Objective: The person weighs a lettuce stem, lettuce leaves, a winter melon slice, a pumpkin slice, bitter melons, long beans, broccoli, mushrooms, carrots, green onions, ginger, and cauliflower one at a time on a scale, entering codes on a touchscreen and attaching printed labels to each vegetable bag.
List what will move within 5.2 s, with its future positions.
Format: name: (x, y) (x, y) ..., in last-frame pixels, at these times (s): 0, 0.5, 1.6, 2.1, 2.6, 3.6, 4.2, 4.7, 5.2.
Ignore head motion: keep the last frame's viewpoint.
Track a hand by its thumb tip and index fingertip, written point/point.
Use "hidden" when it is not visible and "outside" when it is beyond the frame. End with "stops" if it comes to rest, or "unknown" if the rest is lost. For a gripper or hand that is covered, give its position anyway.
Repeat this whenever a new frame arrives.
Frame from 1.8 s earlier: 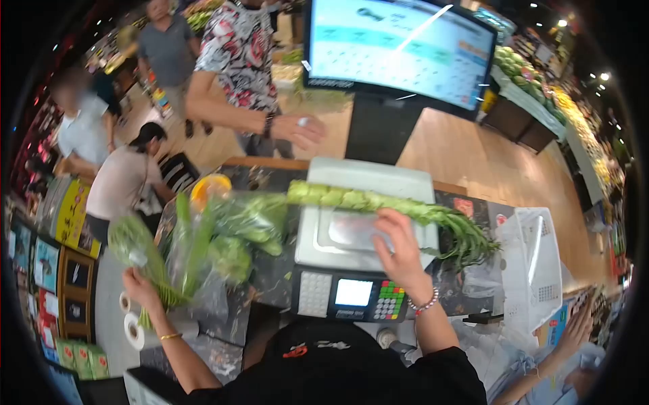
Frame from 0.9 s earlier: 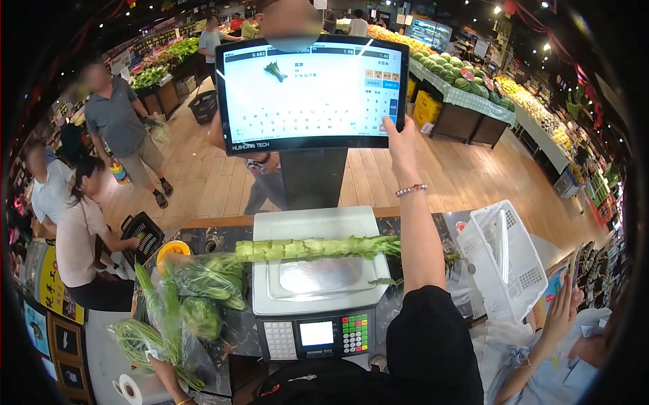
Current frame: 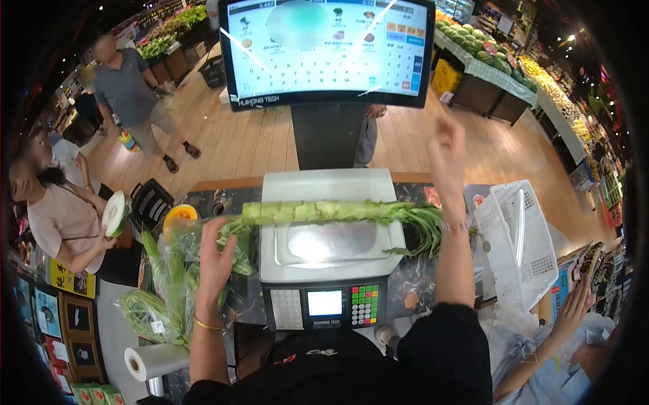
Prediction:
long green lettuce stem: (343, 212) (343, 212) (319, 212) (312, 212) (325, 213) hidden hidden hidden hidden
bag of lettuce leaves: (203, 246) (203, 246) (203, 246) (203, 246) (203, 246) (219, 245) (252, 226) (336, 232) (332, 231)
white printed price label: hidden hidden (253, 199) (257, 212) (265, 214) hidden hidden hidden hidden
left hand: (232, 239)/(226, 222) (240, 232)/(234, 215) (250, 215)/(236, 194) (260, 218)/(258, 205) (262, 224)/(258, 203) (174, 221)/(171, 229) (205, 112)/(206, 125) (247, 212)/(247, 211) (241, 257)/(244, 249)
right hand: (431, 136)/(438, 122) (388, 275)/(391, 275) (256, 208)/(251, 191) (267, 220)/(266, 210) (329, 224)/(325, 201) (413, 234)/(415, 224) (420, 203)/(423, 192) (413, 70)/(420, 73) (412, 79)/(418, 75)

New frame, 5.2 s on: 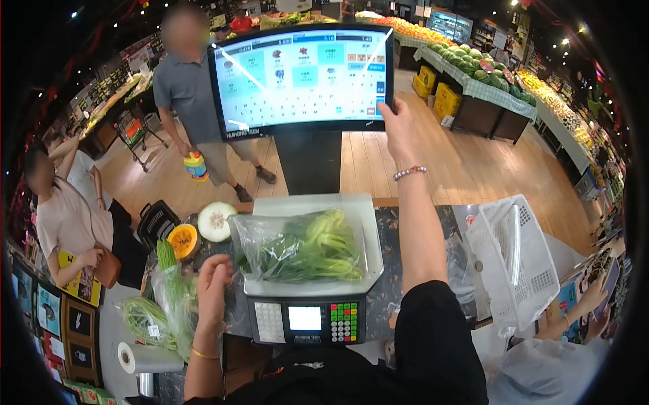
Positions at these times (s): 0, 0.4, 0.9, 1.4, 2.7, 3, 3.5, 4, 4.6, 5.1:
bag of lettuce leaves: (302, 247) (306, 248) (304, 250) (307, 261) (227, 274) (230, 280) stops
white winter melon slice: (217, 221) (217, 221) (217, 221) (217, 221) (224, 222) (211, 220) (289, 230) (316, 243) stops
orange pumpkin slice: (182, 241) (182, 241) (182, 241) (182, 241) (182, 241) (182, 240) (189, 246) (192, 219) (180, 243) (212, 309)
white printed price label: hidden hidden (394, 276) (309, 233) (213, 263) (222, 277) (222, 277) (222, 277) (222, 277) hidden
left hand: (221, 265)/(225, 259) (275, 277)/(264, 245) (250, 302)/(245, 295) (256, 263)/(251, 260) (177, 263)/(177, 257) (165, 233)/(161, 228) (179, 244)/(183, 230) (191, 217)/(186, 202) (167, 240)/(152, 226) (194, 309)/(181, 297)
right hand: (378, 105)/(387, 100) (393, 259)/(396, 254) (385, 285)/(388, 277) (278, 277)/(288, 243) (217, 210)/(230, 200) (202, 207)/(211, 198) (285, 202)/(296, 196) (362, 175)/(364, 164) (301, 85)/(287, 68) (275, 132)/(266, 107)

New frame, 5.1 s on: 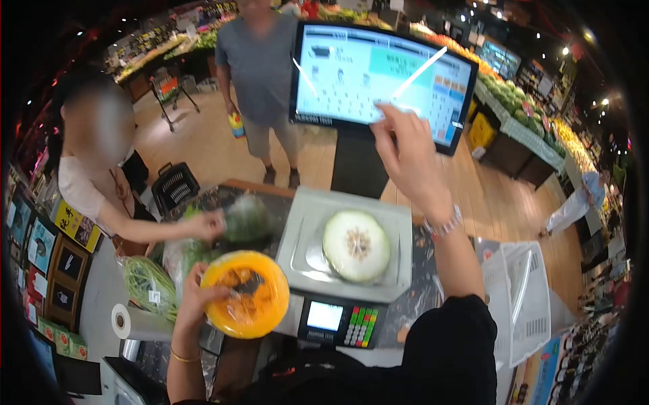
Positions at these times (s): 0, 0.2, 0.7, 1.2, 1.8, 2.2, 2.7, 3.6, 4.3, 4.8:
white winter melon slice: (356, 245) (356, 245) (356, 245) (356, 245) (347, 294) (394, 320) (287, 268) (141, 218) (143, 154) (143, 154)
orange pumpkin slice: (244, 294) (251, 266) (270, 250) (270, 251) (302, 264) (360, 243) stops
white printed price label: hidden hidden (402, 303) (373, 254) (354, 314) (400, 344) (305, 289) (151, 212) hidden hidden
left hand: (226, 290)/(211, 274) (232, 263)/(228, 247) (249, 247)/(256, 238) (251, 254)/(260, 247) (283, 271)/(296, 261) (343, 233)/(331, 224) (262, 275)/(266, 252) (130, 226)/(138, 225) (223, 224)/(226, 218) (342, 226)/(330, 220)
right hand: (379, 133)/(378, 107) (421, 259)/(427, 250) (404, 310)/(405, 309) (371, 231)/(386, 217) (365, 282)/(379, 268) (427, 308)/(428, 297) (318, 249)/(323, 229) (397, 102)/(394, 94) (385, 82)/(375, 62) (409, 300)/(415, 298)

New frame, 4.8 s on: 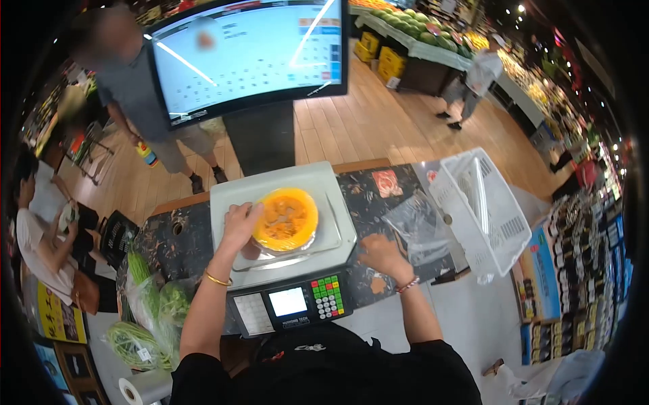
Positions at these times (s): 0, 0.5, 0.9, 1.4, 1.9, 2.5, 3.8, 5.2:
orange pumpkin slice: (285, 219) (280, 219) (289, 216) (196, 203) (166, 252) (174, 248) stops
bag of bitter melons: (146, 291) (146, 291) (146, 291) (146, 291) (146, 291) (133, 321) (281, 225) (251, 228)
white printed price label: hidden (343, 242) (301, 211) (212, 192) (170, 245) (173, 243) (173, 243) hidden
left hand: (260, 209)/(250, 207) (263, 214)/(254, 205) (266, 212)/(254, 205) (169, 213)/(159, 210) (144, 272)/(133, 253) (106, 286)/(104, 290) (216, 200)/(215, 191) (173, 370)/(171, 371)
right hand: (362, 254)/(368, 248) (363, 244)/(363, 242) (300, 211)/(309, 182) (240, 237)/(238, 206) (228, 271)/(216, 251) (252, 284)/(242, 274) (317, 211)/(320, 180) (242, 281)/(227, 257)

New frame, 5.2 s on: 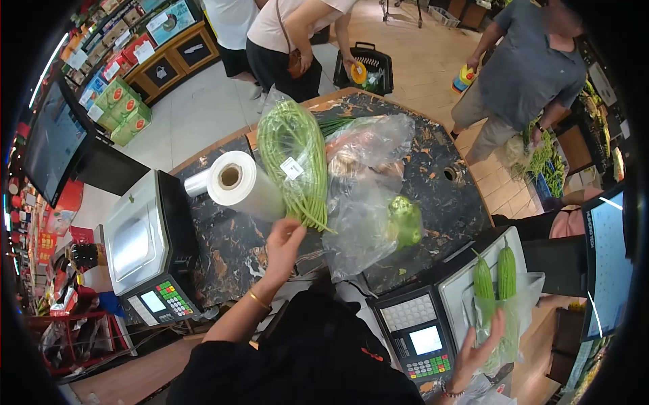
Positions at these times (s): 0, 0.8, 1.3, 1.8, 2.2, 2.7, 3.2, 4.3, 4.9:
bag of long beans: (292, 157) (292, 157) (289, 159) (299, 157) (374, 179) (287, 178) (300, 185) (305, 200) (305, 200)
large roll of plastic bags: (244, 186) (217, 228) (214, 219) (219, 206) stops
left hand: (302, 231)/(296, 224) (248, 249)/(239, 231) (235, 226)/(228, 216) (290, 240)/(261, 208) (322, 249)/(317, 212) (284, 230)/(280, 211) (301, 225)/(289, 196) (462, 297)/(469, 288) (469, 290)/(472, 285)
right hand: (471, 329)/(496, 314) (297, 136)/(320, 108) (292, 132)/(319, 112) (323, 131)/(334, 119) (380, 160)/(365, 152) (310, 144)/(326, 132) (358, 275)/(358, 245) (601, 334)/(602, 331) (599, 326)/(601, 333)

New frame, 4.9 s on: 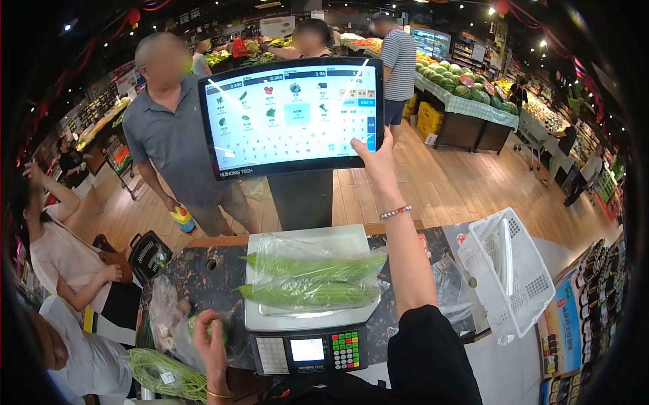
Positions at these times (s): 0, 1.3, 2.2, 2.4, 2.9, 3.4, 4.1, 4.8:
bag of bitter melons: (310, 279) (314, 279) (323, 273) (336, 269) (324, 277) (328, 280) (315, 293) (307, 299)
white printed price label: hidden hidden (381, 323) (373, 299) (262, 277) hidden hidden (305, 266)
left hand: (215, 322)/(215, 318) (262, 287)/(252, 268) (278, 286)/(270, 252) (281, 286)/(265, 249) (271, 290)/(259, 280) (273, 306)/(258, 288) (274, 299)/(268, 296) (277, 299)/(268, 299)
right hand: (353, 141)/(381, 127) (376, 154)/(386, 145) (386, 325)/(386, 325) (379, 321)/(383, 302) (291, 299)/(277, 279) (278, 298)/(274, 268) (286, 292)/(286, 274) (304, 279)/(310, 272)

